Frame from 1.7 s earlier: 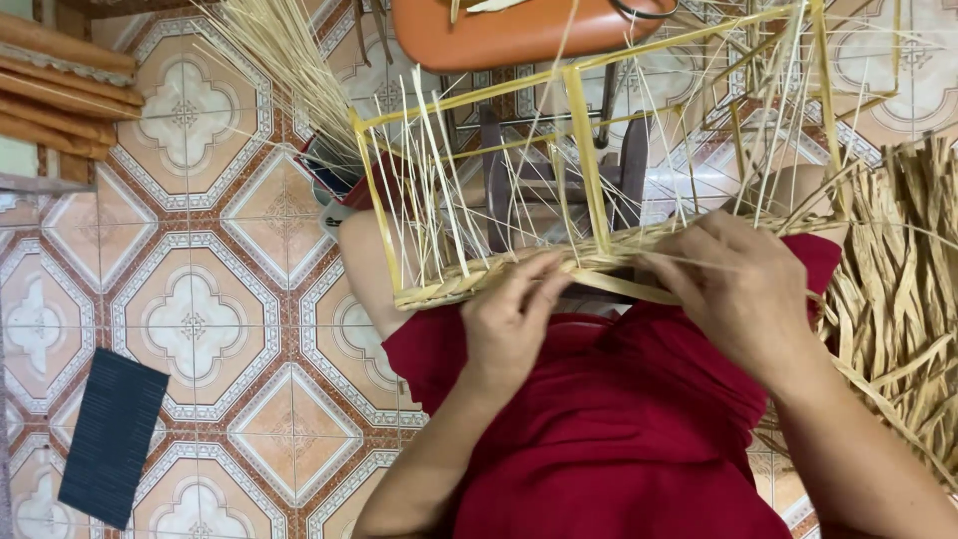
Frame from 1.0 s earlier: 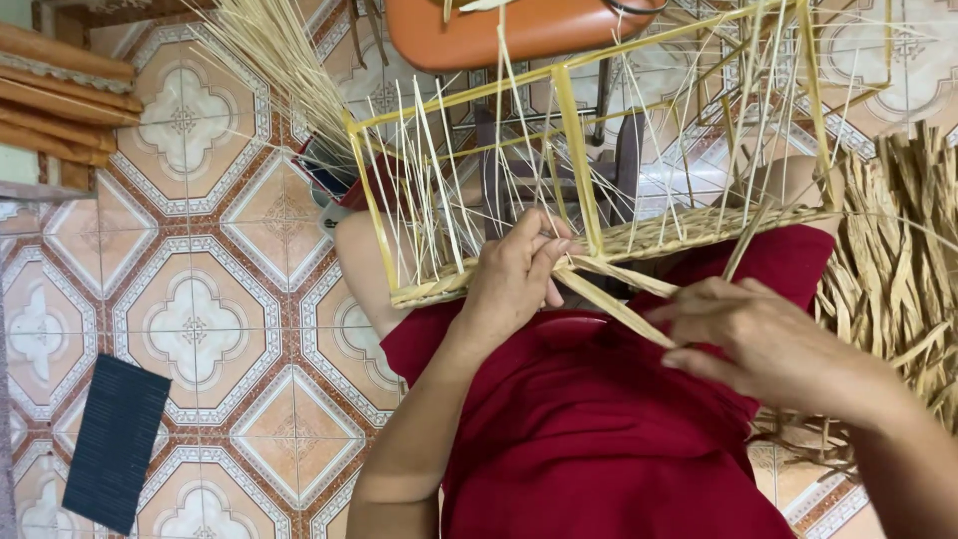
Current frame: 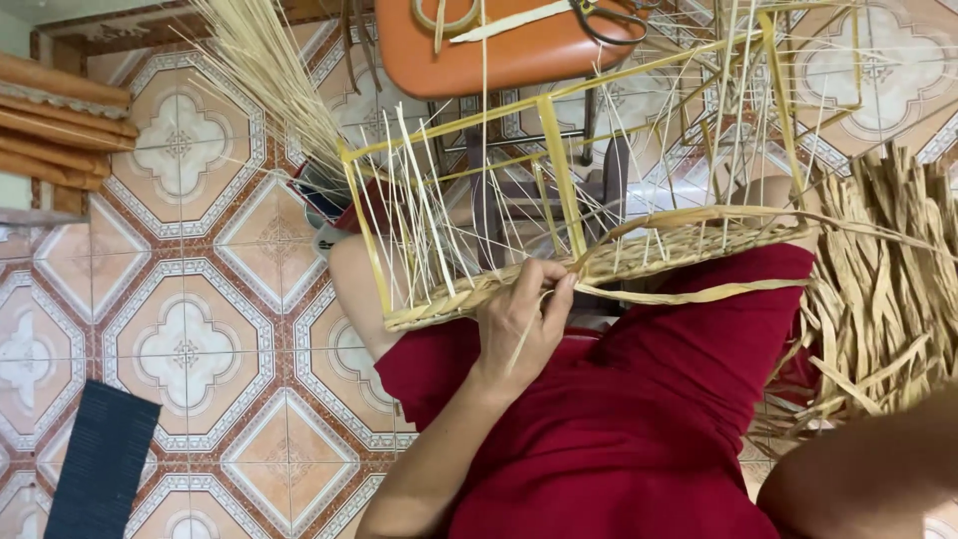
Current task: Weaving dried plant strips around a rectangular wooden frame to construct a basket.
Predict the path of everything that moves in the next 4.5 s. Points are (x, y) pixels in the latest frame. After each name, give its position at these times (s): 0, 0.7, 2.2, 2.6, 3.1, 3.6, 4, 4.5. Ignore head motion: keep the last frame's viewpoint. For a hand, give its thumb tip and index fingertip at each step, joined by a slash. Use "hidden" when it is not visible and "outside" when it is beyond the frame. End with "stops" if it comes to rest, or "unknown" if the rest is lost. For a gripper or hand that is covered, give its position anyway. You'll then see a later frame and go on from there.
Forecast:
dried plant weaving strips: (696, 293) (716, 282) (674, 275) (684, 277) (707, 271) (699, 275) (706, 250) (663, 270)
left hand: (570, 274)/(557, 278) (563, 274)/(555, 265) (547, 289)/(536, 261) (533, 295)/(527, 271) (591, 268)/(595, 258) (583, 269)/(588, 256) (609, 250)/(602, 249) (610, 244)/(615, 244)
right hand: (820, 285)/(830, 256) (545, 214)/(544, 184) (714, 270)/(719, 259) (752, 270)/(748, 250) (734, 341)/(732, 314) (619, 239)/(621, 231) (732, 283)/(706, 276) (692, 284)/(708, 269)

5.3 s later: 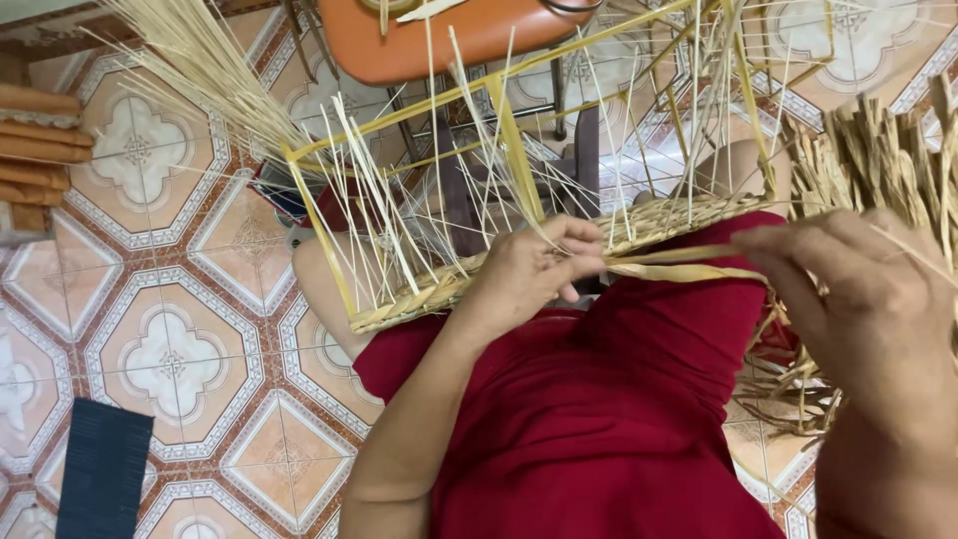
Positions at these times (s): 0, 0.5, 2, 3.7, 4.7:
dried plant weaving strips: (689, 265) (709, 268) (681, 262) (706, 262) (705, 243)
left hand: (595, 254)/(600, 240) (582, 254)/(580, 250) (604, 240)/(607, 229) (607, 235)/(600, 224) (591, 274)/(592, 268)
right hand: (744, 258)/(749, 244) (613, 238)/(622, 244) (725, 247)/(722, 253) (945, 336)/(942, 304) (615, 254)/(609, 223)

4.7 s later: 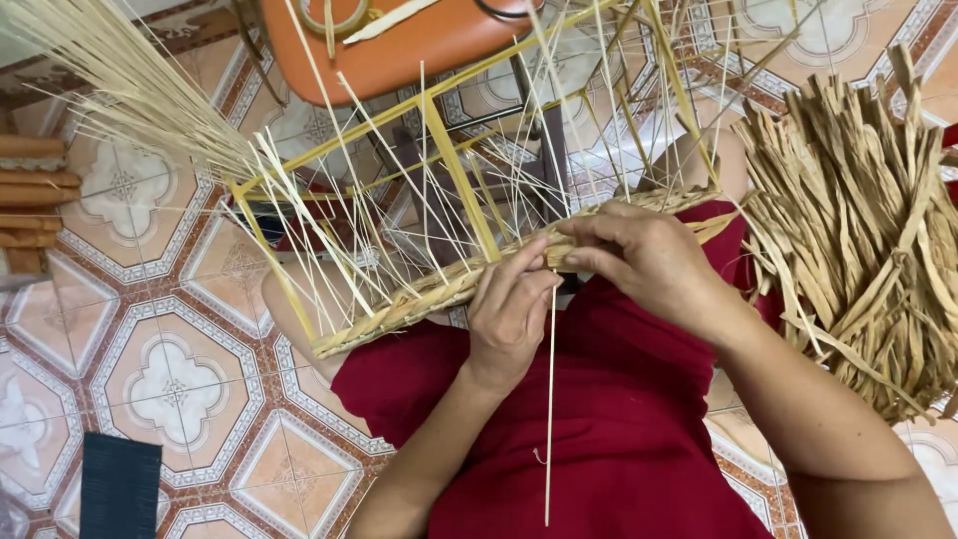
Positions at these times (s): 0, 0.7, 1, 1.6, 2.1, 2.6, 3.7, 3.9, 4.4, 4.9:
dried plant weaving strips: (659, 240) (620, 257) (605, 265) (621, 196) (650, 235) (626, 257) (642, 226) (661, 215) (689, 217) (631, 226)
left hand: (554, 280)/(552, 275) (555, 247)/(545, 243) (576, 272)/(572, 241) (560, 257)/(555, 246) (572, 240)/(570, 238) (584, 252)/(595, 236) (599, 242)/(583, 234) (587, 249)/(577, 242) (589, 233)/(587, 233) (599, 227)/(600, 222)
right hand: (572, 259)/(564, 229) (612, 297)/(626, 274) (627, 280)/(637, 263) (563, 228)/(574, 219) (703, 272)/(669, 274) (659, 274)/(662, 246) (667, 266)/(676, 256) (619, 240)/(612, 219) (790, 216)/(764, 218) (652, 236)/(640, 207)

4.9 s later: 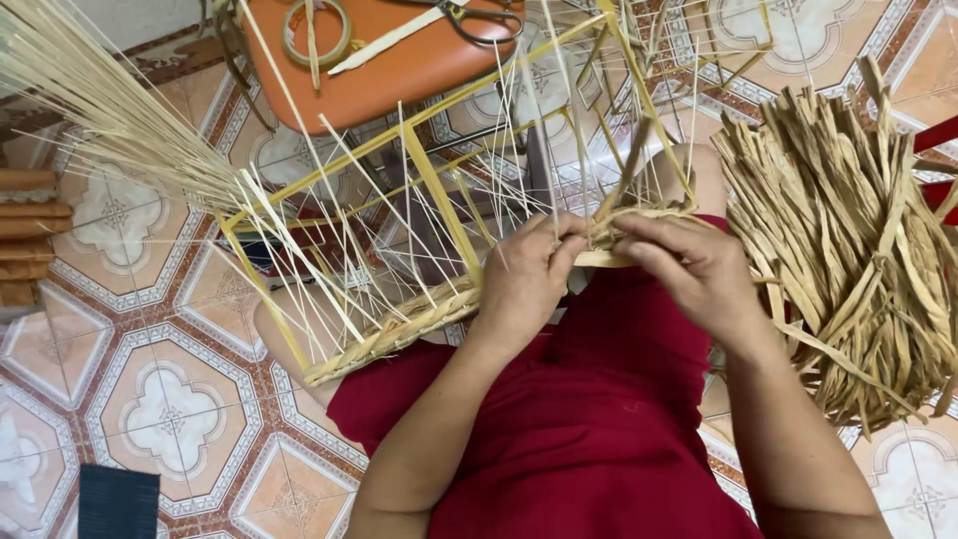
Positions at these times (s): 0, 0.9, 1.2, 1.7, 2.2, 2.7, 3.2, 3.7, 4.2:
dried plant weaving strips: (614, 240) (688, 230) (681, 244) (656, 252) (662, 204) (671, 272) (638, 204) (687, 219) (704, 215)
left hand: (582, 241)/(583, 236) (572, 264)/(557, 241) (591, 245)/(591, 238) (609, 258)/(610, 248) (597, 247)/(590, 242) (581, 238)/(584, 234) (597, 230)/(589, 230) (623, 251)/(627, 225) (609, 237)/(607, 238)
right hand: (634, 249)/(622, 221) (671, 217)/(684, 207) (691, 251)/(692, 236) (697, 248)/(707, 235) (608, 232)/(609, 203) (677, 256)/(649, 253) (643, 236)/(622, 220) (705, 196)/(701, 193) (705, 204)/(708, 207)

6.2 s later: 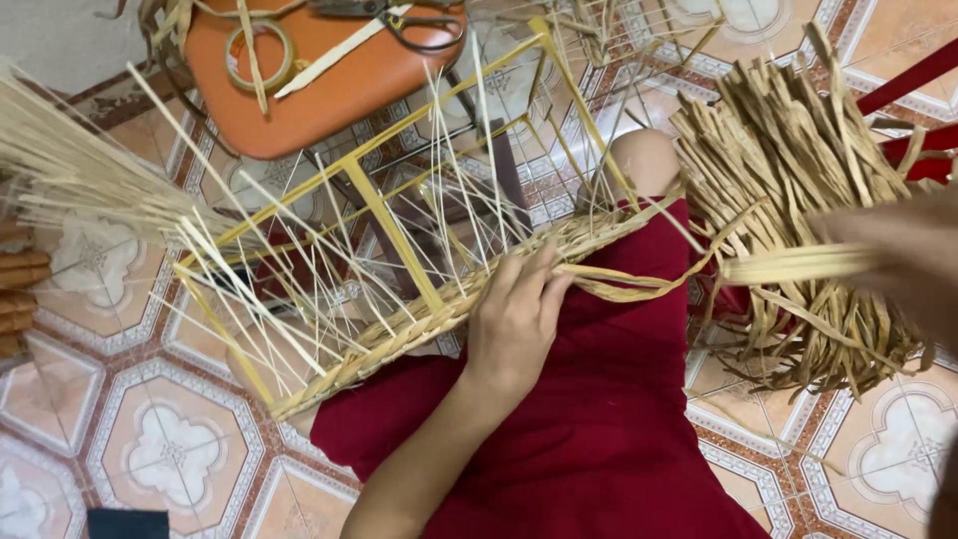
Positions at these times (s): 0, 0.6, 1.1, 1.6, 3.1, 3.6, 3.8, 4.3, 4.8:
dried plant weaving strips: (636, 284) (603, 286) (598, 291) (591, 283) (641, 290) (614, 277) (609, 274) (607, 275) (615, 273)
wide pale dried plant strip: (801, 265) (761, 244) (742, 247) (713, 237) (677, 218) (626, 210) (619, 195) (598, 180) (698, 167)
left hand: (570, 277)/(557, 246) (558, 269)/(547, 264) (559, 293)/(557, 292) (550, 257)/(544, 254) (565, 246)/(565, 248) (567, 242)/(575, 241) (565, 243)/(568, 244) (571, 237)/(567, 241) (572, 251)/(573, 222)
right hand: (831, 263)/(822, 234) (603, 261)/(596, 237) (571, 274)/(560, 231) (600, 281)/(619, 268) (760, 262)/(731, 222) (632, 252)/(616, 236) (618, 243)/(599, 223) (594, 239)/(589, 192) (616, 228)/(641, 228)

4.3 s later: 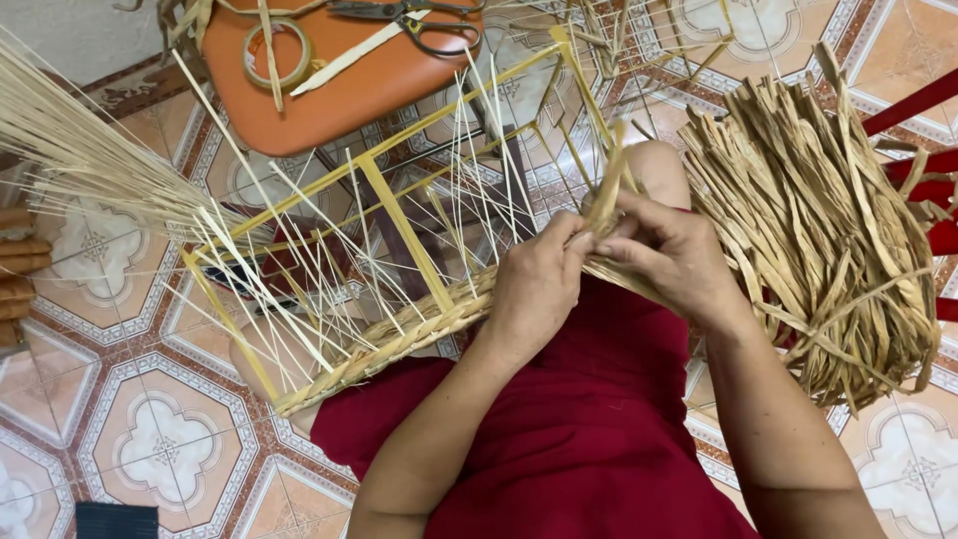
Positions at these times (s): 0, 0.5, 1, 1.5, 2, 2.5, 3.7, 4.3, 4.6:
dried plant weaving strips: (617, 274) (624, 272) (645, 282) (642, 239) (648, 191) (638, 248) (656, 229) (612, 165) (607, 163)
wide pale dried plant strip: (611, 180) (709, 170) (660, 215) hidden hidden hidden hidden hidden hidden
left hand: (582, 235)/(577, 239) (583, 249)/(584, 220) (600, 231)/(595, 225) (603, 236)/(613, 224) (607, 240)/(603, 244) (598, 220)/(597, 223) (616, 211)/(622, 206) (637, 209)/(613, 210) (619, 206)/(604, 225)
right hand: (604, 238)/(600, 191) (626, 228)/(651, 228) (666, 267)/(681, 263) (669, 239)/(676, 225) (636, 223)/(628, 204) (684, 181)/(679, 193) (679, 239)/(668, 225) (614, 181)/(617, 169) (627, 185)/(615, 165)

